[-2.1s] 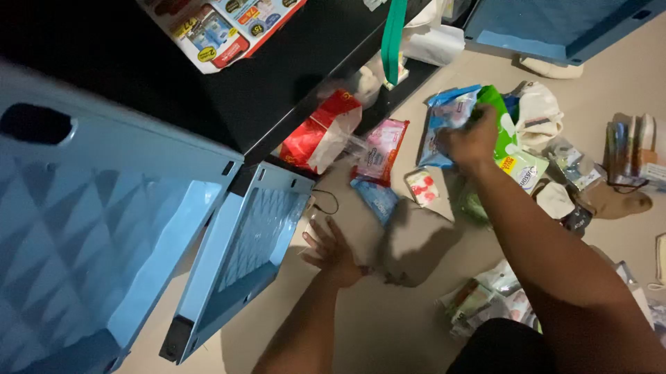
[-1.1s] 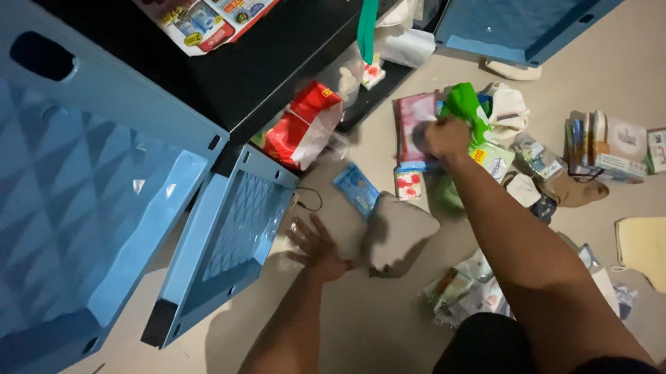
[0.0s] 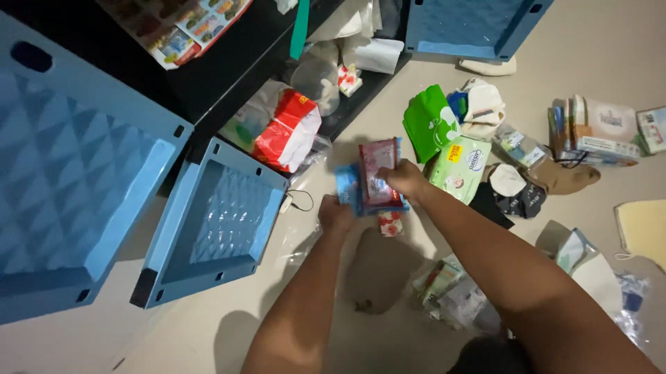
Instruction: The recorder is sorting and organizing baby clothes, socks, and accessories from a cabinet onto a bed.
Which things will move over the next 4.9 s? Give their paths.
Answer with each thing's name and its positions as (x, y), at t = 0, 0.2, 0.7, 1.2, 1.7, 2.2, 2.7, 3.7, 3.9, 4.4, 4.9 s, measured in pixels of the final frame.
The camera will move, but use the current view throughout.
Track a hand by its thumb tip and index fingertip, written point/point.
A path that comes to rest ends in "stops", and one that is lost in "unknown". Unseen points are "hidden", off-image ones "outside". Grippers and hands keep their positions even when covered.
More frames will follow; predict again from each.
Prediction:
small blue wipes pack: (349, 189) (352, 167) (384, 131) (336, 54) (338, 45) (372, 83) (363, 73) (373, 85) (371, 80) (403, 70) (416, 52)
left hand: (349, 204)/(344, 200) (346, 184)/(341, 176) (349, 171)/(335, 166) (353, 239)/(310, 199) (350, 237)/(309, 198) (351, 236)/(306, 199) (351, 235)/(308, 197) (366, 40)/(367, 46) (365, 61)/(365, 58) (350, 71)/(347, 61) (340, 73)/(340, 53)
right hand: (378, 172)/(388, 182) (389, 162)/(395, 178) (383, 120)/(384, 117) (343, 43)/(338, 49) (352, 44)/(345, 55) (382, 77)/(386, 89) (372, 67)/(373, 76) (368, 87)/(374, 104) (362, 84)/(368, 102) (410, 69)/(405, 77) (418, 55)/(416, 62)

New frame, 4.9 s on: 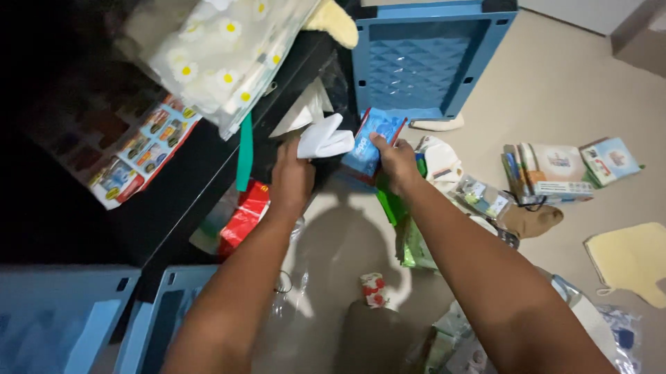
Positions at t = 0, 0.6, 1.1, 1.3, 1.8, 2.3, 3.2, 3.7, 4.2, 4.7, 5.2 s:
small blue wipes pack: (373, 143) (311, 144) (314, 159) stops
folded white cloth: (325, 138) (265, 168) (309, 154) (334, 169) (307, 143) (300, 138) (316, 132) stops
small red and white tissue pack: hidden hidden hidden (318, 222) (280, 182) (260, 177) (258, 168) stops
bright green wipes pack: (390, 199) (390, 199) (390, 199) (390, 199) (390, 199) (390, 199) (390, 203) (365, 177) (362, 179) (315, 177) hidden
left hand: (302, 159)/(298, 139) (276, 205)/(267, 184) (310, 196)/(306, 184) (315, 215)/(315, 210) (274, 183)/(277, 181) (257, 185)/(250, 183) (277, 182)/(261, 157) (355, 189)/(347, 182) (338, 200)/(340, 211) (347, 262)/(334, 217) (345, 259)/(331, 220)
right hand: (375, 134)/(374, 137) (305, 136)/(315, 149) (355, 128)/(326, 134) (344, 173)/(333, 162) (313, 135)/(337, 129) (308, 124)/(312, 116) (361, 144)/(372, 136) (367, 166)/(366, 158) (373, 180)/(368, 167) (326, 180)/(332, 156) (258, 176)/(254, 162)

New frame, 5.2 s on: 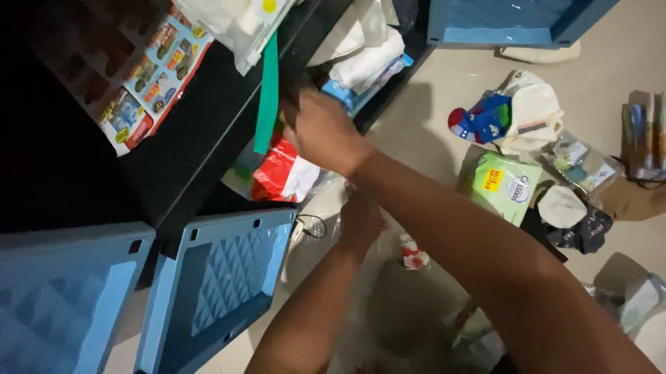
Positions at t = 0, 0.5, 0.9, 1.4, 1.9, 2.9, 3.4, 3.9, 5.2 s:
bundle of cream baby cloths: (532, 111) (532, 111) (532, 111) (532, 111) (532, 111) (534, 135) (583, 221) (543, 296) (471, 201)
blue sock with red toe and green cuff: hidden hidden hidden hidden hidden (527, 95) (639, 140) (583, 248) outside
blue sock with red toe and green cuff: (481, 119) (481, 119) (481, 119) (481, 119) (481, 119) hidden hidden hidden (488, 155)
left hand: (383, 222)/(373, 177) (372, 212)/(352, 175) (376, 206)/(352, 177) (393, 198)/(373, 180) (386, 230)/(374, 180) (388, 231)/(380, 177) (407, 164)/(395, 167) (542, 258)/(570, 227) (423, 198)/(466, 173)
right hand: (287, 126)/(282, 109) (271, 111)/(270, 100) (271, 114)/(268, 102) (270, 120)/(263, 104) (282, 125)/(279, 117) (534, 116)/(537, 93) (643, 194)/(595, 173) (607, 277)/(610, 216) outside

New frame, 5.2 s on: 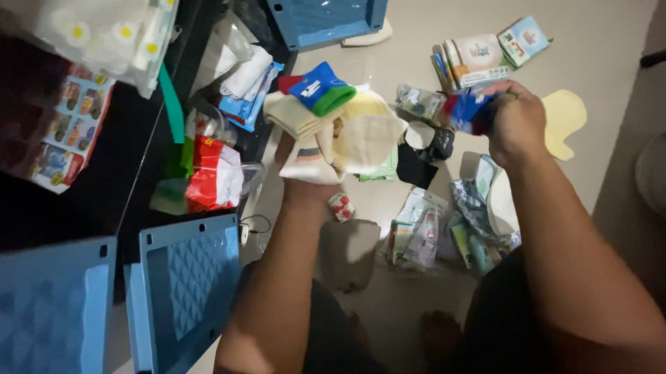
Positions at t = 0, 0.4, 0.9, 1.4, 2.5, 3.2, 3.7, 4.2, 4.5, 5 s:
bundle of cream baby cloths: (341, 135) (338, 138) (366, 157) (398, 214) outside outside outside stops
blue sock with red toe and green cuff: (470, 111) (432, 157) (451, 172) (472, 188) hidden hidden hidden hidden hidden hidden
blue sock with red toe and green cuff: (317, 88) (319, 92) (366, 119) hidden outside outside outside outside outside outside
brown sock: (465, 111) (465, 111) (452, 129) (443, 165) outside outside outside outside outside hidden
cream sock: (291, 114) (294, 116) (340, 131) (356, 178) (434, 355) (434, 355) (434, 355) outside outside hidden
white animal-face sock: (418, 135) (418, 135) (437, 146) (459, 158) outside outside outside outside outside outside
dark grey printed sock: (441, 143) hidden hidden hidden outside hidden hidden hidden hidden hidden
black sock: (415, 168) (415, 168) (417, 172) (422, 175) outside outside outside outside outside hidden
left hand: (297, 133)/(320, 110) (309, 134)/(330, 113) (351, 141)/(345, 129) (394, 187)/(382, 177) outside unknown
right hand: (492, 100)/(487, 93) (433, 137)/(455, 152) (431, 146)/(441, 135) (461, 162)/(461, 158) outside outside unknown

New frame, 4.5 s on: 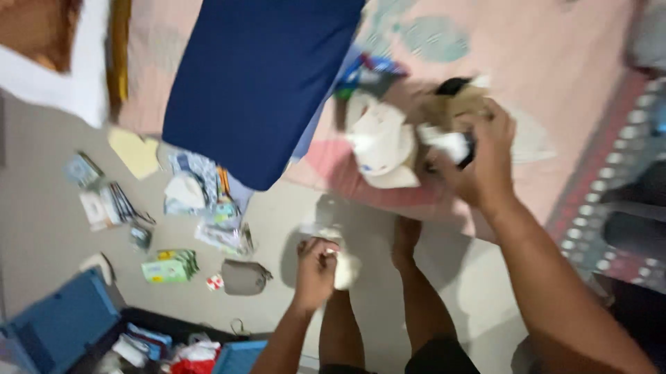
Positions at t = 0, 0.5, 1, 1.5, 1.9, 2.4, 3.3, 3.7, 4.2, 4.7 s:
blue sock with red toe and green cuff: hidden (557, 143) (600, 132) (600, 132) (600, 132) (600, 132) (532, 133) (570, 141) (611, 114) (524, 107)
blue sock with red toe and green cuff: (369, 73) (369, 73) (369, 73) (369, 73) (369, 73) (369, 73) (369, 73) (369, 73) (390, 58) (472, 96)
brown sock: (453, 108) (506, 83) (504, 66) (588, 86) (637, 81) (583, 83) (556, 3) stops
cream sock: (340, 262) (611, 162) (631, 7) outside stops
white animal-face sock: (445, 142) (491, 78) stops
dark grey printed sock: hidden hidden (521, 127) (521, 127) (521, 127) (521, 127) (513, 102) (550, 144) (552, 116) (552, 116)
left hand: (330, 257)/(336, 253) (536, 158)/(549, 135) (476, 78)/(474, 68) (542, 84)/(541, 67) (630, 108)/(652, 46) (567, 70)/(561, 52) (511, 99)/(505, 80) (544, 160)/(556, 125) (424, 40)/(423, 34) (502, 50)/(513, 55)
right hand: (440, 149)/(467, 118) (590, 167)/(583, 157) (586, 11)/outside (637, 74)/(599, 60) (612, 96)/(612, 66) (631, 70)/(616, 49) (551, 124)/(565, 101) (583, 135)/(593, 124) (615, 121)/(639, 101) (564, 130)/(593, 108)

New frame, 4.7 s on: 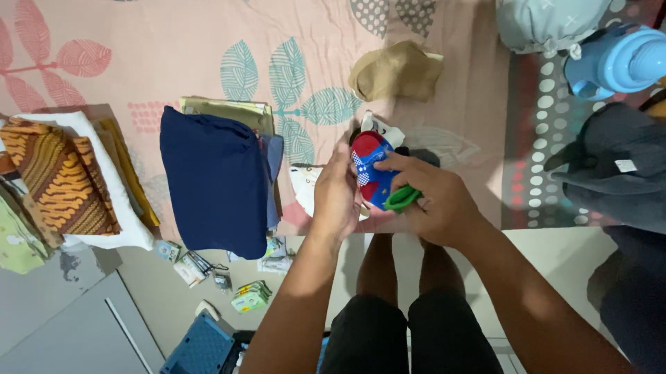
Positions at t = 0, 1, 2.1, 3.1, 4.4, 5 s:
blue sock with red toe and green cuff: (383, 179) (395, 65) (413, 73) stops
blue sock with red toe and green cuff: (366, 156) (390, 69) hidden hidden hidden hidden
white animal-face sock: (382, 129) (382, 129) (366, 131) (351, 173) (389, 67) (389, 67)
dark grey printed sock: (425, 158) (425, 158) (425, 158) (425, 158) (423, 170) (461, 128)
dark grey printed sock: (378, 182) (378, 182) (378, 182) hidden (393, 163) (384, 157)
left hand: (348, 148)/(363, 140) (357, 89)/(369, 76) (329, 141)/(325, 140) (361, 205)/(359, 194) (386, 146)/(370, 152) (387, 182)/(374, 176)
right hand: (392, 209)/(401, 193) (432, 85)/(428, 67) (369, 137)/(371, 119) (374, 175)/(369, 174) (430, 153)/(441, 142) (461, 152)/(467, 140)

